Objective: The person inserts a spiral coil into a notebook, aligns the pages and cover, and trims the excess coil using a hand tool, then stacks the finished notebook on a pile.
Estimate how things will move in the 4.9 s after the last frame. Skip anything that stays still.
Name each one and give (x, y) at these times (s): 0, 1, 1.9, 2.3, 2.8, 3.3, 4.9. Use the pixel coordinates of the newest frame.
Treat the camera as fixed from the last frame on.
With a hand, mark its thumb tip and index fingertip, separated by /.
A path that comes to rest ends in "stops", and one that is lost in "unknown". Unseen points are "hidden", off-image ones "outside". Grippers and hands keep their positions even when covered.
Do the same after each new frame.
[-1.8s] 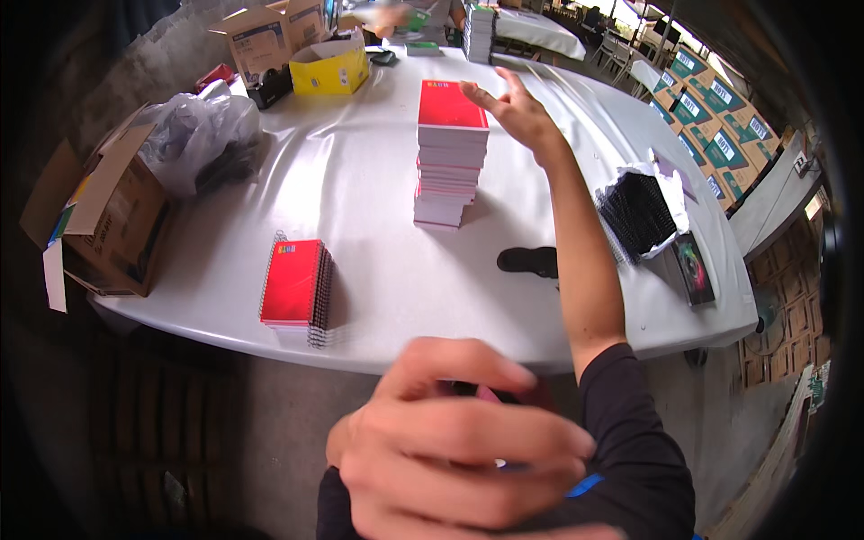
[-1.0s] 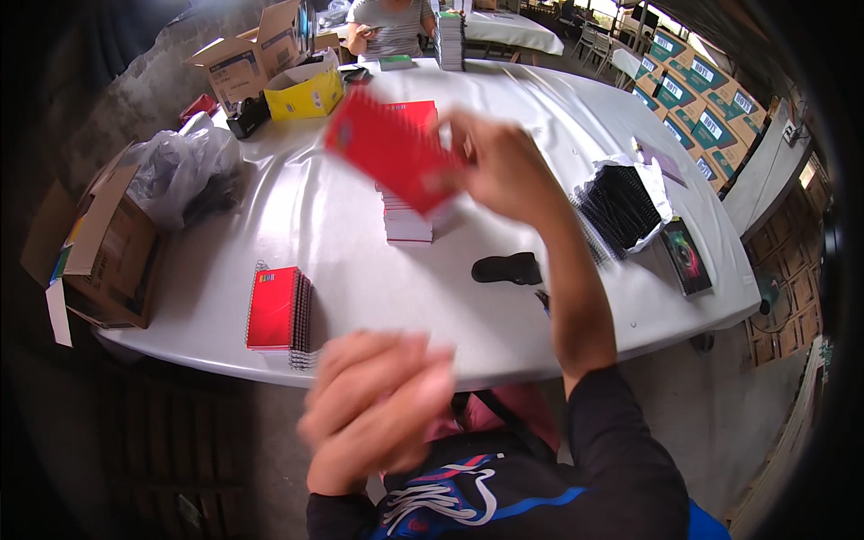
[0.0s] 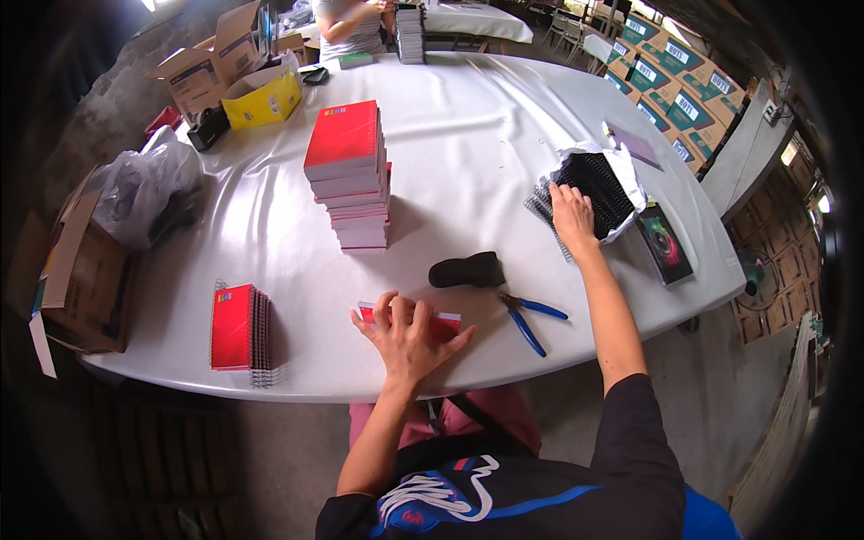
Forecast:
black spiral coil: hidden (484, 317) (511, 322) (495, 319) (504, 321) (482, 333) (474, 345)
black rubber pad: (466, 271) (466, 271) (466, 271) (466, 271) (466, 271) (461, 262) (453, 331)
left hand: (458, 325)/(428, 316) (462, 324)/(429, 316) (448, 318)/(421, 307) (445, 324)/(415, 310) (443, 326)/(415, 314) (439, 338)/(402, 319) (439, 342)/(401, 325)
right hand: (556, 197)/(553, 190) (468, 319)/(458, 294) (454, 326)/(456, 309) (455, 326)/(454, 309) (443, 317)/(456, 312) (475, 269)/(461, 256) (463, 315)/(448, 310)

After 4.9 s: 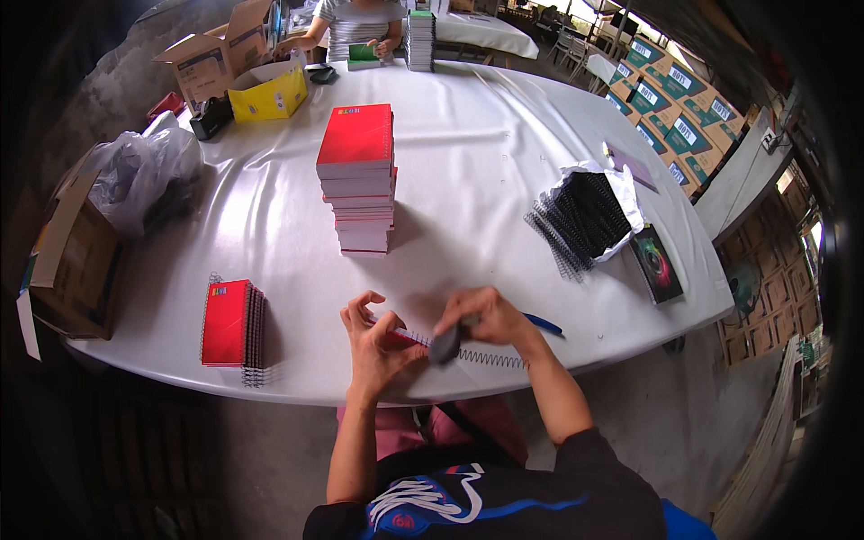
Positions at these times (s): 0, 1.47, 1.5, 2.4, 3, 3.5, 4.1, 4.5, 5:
red notebook: (409, 342) (417, 339) (418, 340) (409, 311) (409, 305) (402, 297) (379, 330) (235, 320) (229, 322)
black spiral coil: (468, 355) (430, 333) (432, 333) (418, 302) (418, 298) (415, 291) (375, 296) (213, 304) (207, 310)
black rubber pad: (450, 340) (389, 309) (395, 302) (469, 270) stops
blue-handled cutting pliers: (540, 324) (540, 324) (540, 324) (435, 345) (430, 352) (430, 372) (495, 332) stops
left hand: (433, 350)/(396, 331) (420, 338)/(365, 309) (416, 331)/(367, 309) (407, 319)/(340, 289) (413, 325)/(356, 293) (404, 328)/(365, 307) (320, 341)/(305, 325) (216, 365)/(197, 356) (206, 352)/(200, 342)
right hand: (459, 324)/(445, 319) (407, 311)/(386, 304) (414, 301)/(392, 294) (446, 360)/(442, 327) (436, 363)/(432, 331) (448, 355)/(421, 354) (410, 324)/(418, 283) (255, 288)/(257, 258) (231, 288)/(233, 276)

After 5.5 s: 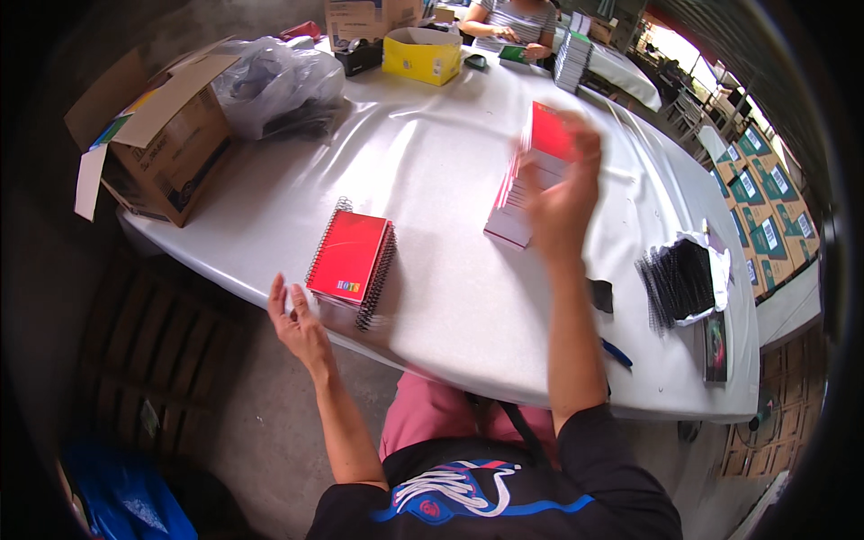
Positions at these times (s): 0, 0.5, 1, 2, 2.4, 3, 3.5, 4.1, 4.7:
red notebook: (551, 131) (599, 119) (511, 322) (508, 326) (509, 326) (513, 327) (522, 333) (517, 342) (515, 339)
black spiral coil: hidden hidden hidden (595, 336) (590, 345) (588, 354) (591, 367) (586, 380) (575, 367)
black rubber pad: (599, 294) (599, 294) (599, 294) (599, 294) (599, 294) (599, 294) (587, 283) (572, 363) (576, 335)
left hand: (288, 289)/(276, 276) (324, 302)/(287, 287) (547, 344)/(532, 317) (552, 345)/(532, 326) (551, 347)/(535, 325) (556, 346)/(534, 319) (554, 354)/(529, 323) (547, 358)/(522, 328) (544, 355)/(517, 317)
right hand: (501, 146)/(534, 110) (605, 160)/(655, 116) (601, 317)/(617, 285) (585, 332)/(580, 320) (570, 346)/(569, 332) (571, 345)/(569, 331) (589, 299)/(585, 277) (587, 349)/(571, 338) (577, 343)/(566, 327)

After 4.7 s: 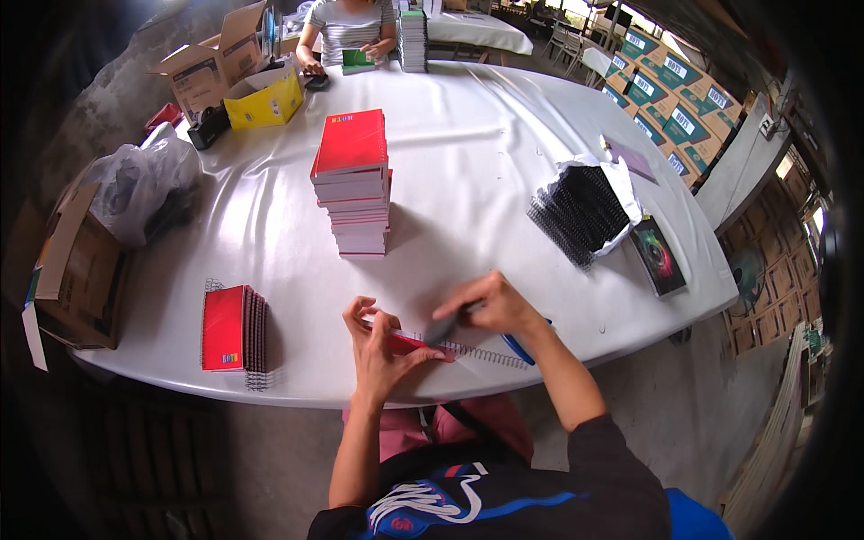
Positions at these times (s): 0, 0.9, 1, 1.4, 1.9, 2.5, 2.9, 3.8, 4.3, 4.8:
red notebook: (408, 344) (420, 344) (423, 343) (435, 329) (430, 321) (425, 308) (419, 306) (392, 327) (264, 258) (223, 328)
black spiral coil: (473, 352) (449, 349) (438, 342) (438, 315) (441, 309) (424, 295) (420, 297) (382, 300) (266, 282) (203, 327)
black rubber pad: (447, 325) (405, 348) (408, 310) (448, 265) (476, 251) stops
blue-handled cutting pliers: (516, 347) (516, 347) (516, 347) (516, 347) (505, 331) (434, 350) (421, 350) (521, 319) stops
left hand: (439, 351)/(394, 325) (436, 344)/(372, 312) (440, 350)/(374, 312) (414, 321)/(384, 313) (404, 311)/(390, 310) (414, 316)/(404, 321) (409, 325)/(405, 315) (327, 335)/(330, 328) (206, 377)/(181, 367) (227, 362)/(205, 351)
right hand: (463, 329)/(438, 320) (434, 324)/(411, 315) (432, 315)/(409, 305) (472, 272)/(459, 249) (514, 340)/(520, 312) (443, 366)/(442, 327) (429, 371)/(425, 334) (424, 333)/(439, 280) (250, 231)/(242, 202) (227, 279)/(213, 264)

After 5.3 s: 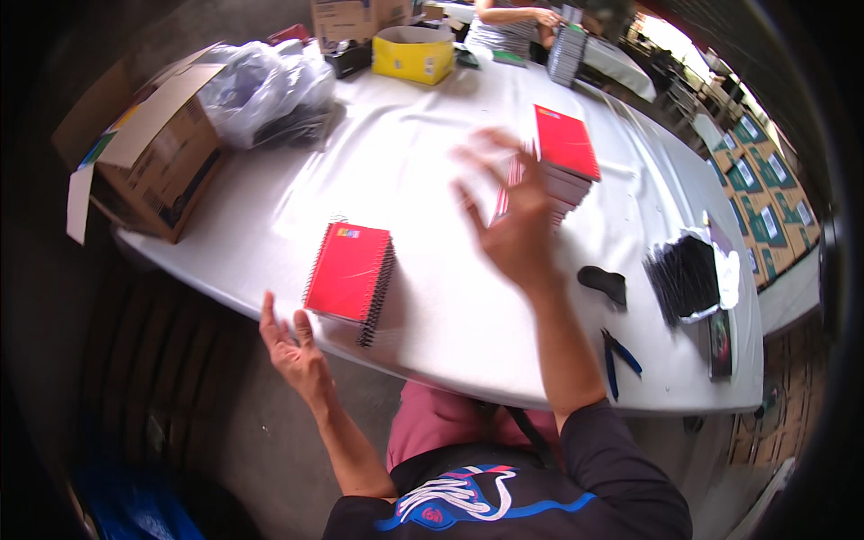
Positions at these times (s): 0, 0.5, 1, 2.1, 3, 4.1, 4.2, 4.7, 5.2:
red notebook: (566, 142) (592, 114) (521, 327) (512, 329) (516, 329) (516, 334) (521, 334) (524, 335) (532, 338)
black spiral coil: hidden hidden hidden hidden (581, 350) (590, 363) (595, 368) (587, 356) (575, 354)
black rubber pad: (603, 283) (603, 283) (603, 283) (603, 283) (603, 283) (570, 339) (586, 330) (588, 328) (577, 317)
left hand: (299, 310)/(270, 293) (499, 316)/(470, 277) (557, 347)/(537, 321) (559, 342)/(538, 325) (562, 347)/(543, 327) (560, 350)/(536, 324) (564, 351)/(540, 323) (558, 353)/(530, 322) (557, 352)/(509, 299)
right hand: (465, 179)/(465, 142) (611, 161)/(650, 106) (625, 300)/(636, 275) (595, 338)/(590, 316) (576, 346)/(566, 332) (596, 338)/(582, 323) (598, 338)/(585, 323) (596, 338)/(584, 322) (582, 332)/(569, 316)

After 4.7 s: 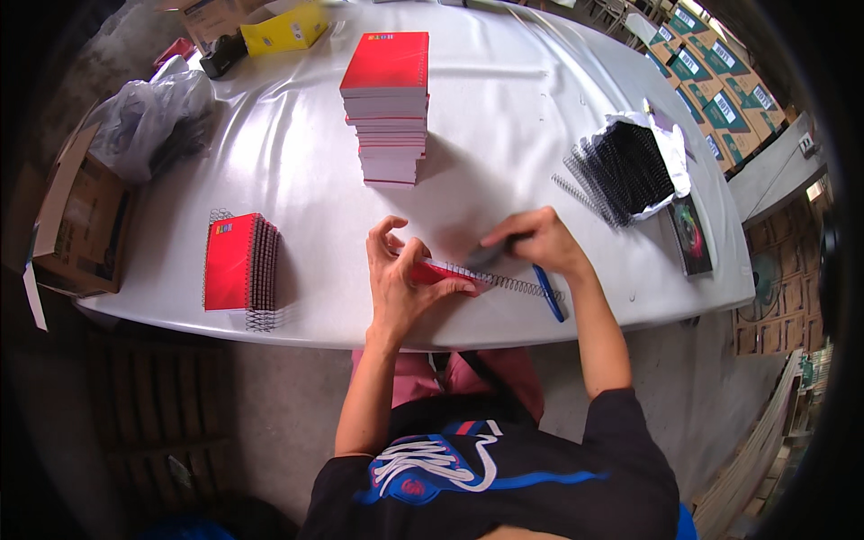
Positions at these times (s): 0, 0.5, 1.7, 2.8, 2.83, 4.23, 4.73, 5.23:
red notebook: (433, 274) (443, 275) (451, 277) (462, 242) (461, 242) (225, 255) (220, 264) (220, 264)
red notebook: (386, 62) (386, 62) (386, 62) (386, 62) (386, 62) (386, 62) (386, 62) (423, 33)
black spiral coil: (502, 282) (486, 283) (466, 276) (476, 230) (475, 230) (191, 253) (197, 261) (197, 261)
black rubber pad: (491, 251) (474, 242) (418, 253) (499, 210) stops
blue-handled cutting pliers: (547, 289) (547, 289) (547, 289) (502, 284) (497, 286) (530, 287) (530, 287) hidden
left hand: (468, 286)/(423, 260) (465, 286)/(394, 242) (462, 285)/(393, 244) (459, 254)/(408, 220) (458, 254)/(406, 221) (194, 293)/(177, 289) (201, 305)/(192, 296) (249, 293)/(218, 282)
right hand: (509, 259)/(486, 245) (489, 257)/(466, 242) (448, 249)/(427, 237) (485, 306)/(486, 268) (483, 306)/(484, 268) (235, 212)/(237, 196) (257, 171)/(245, 128) (432, 47)/outside

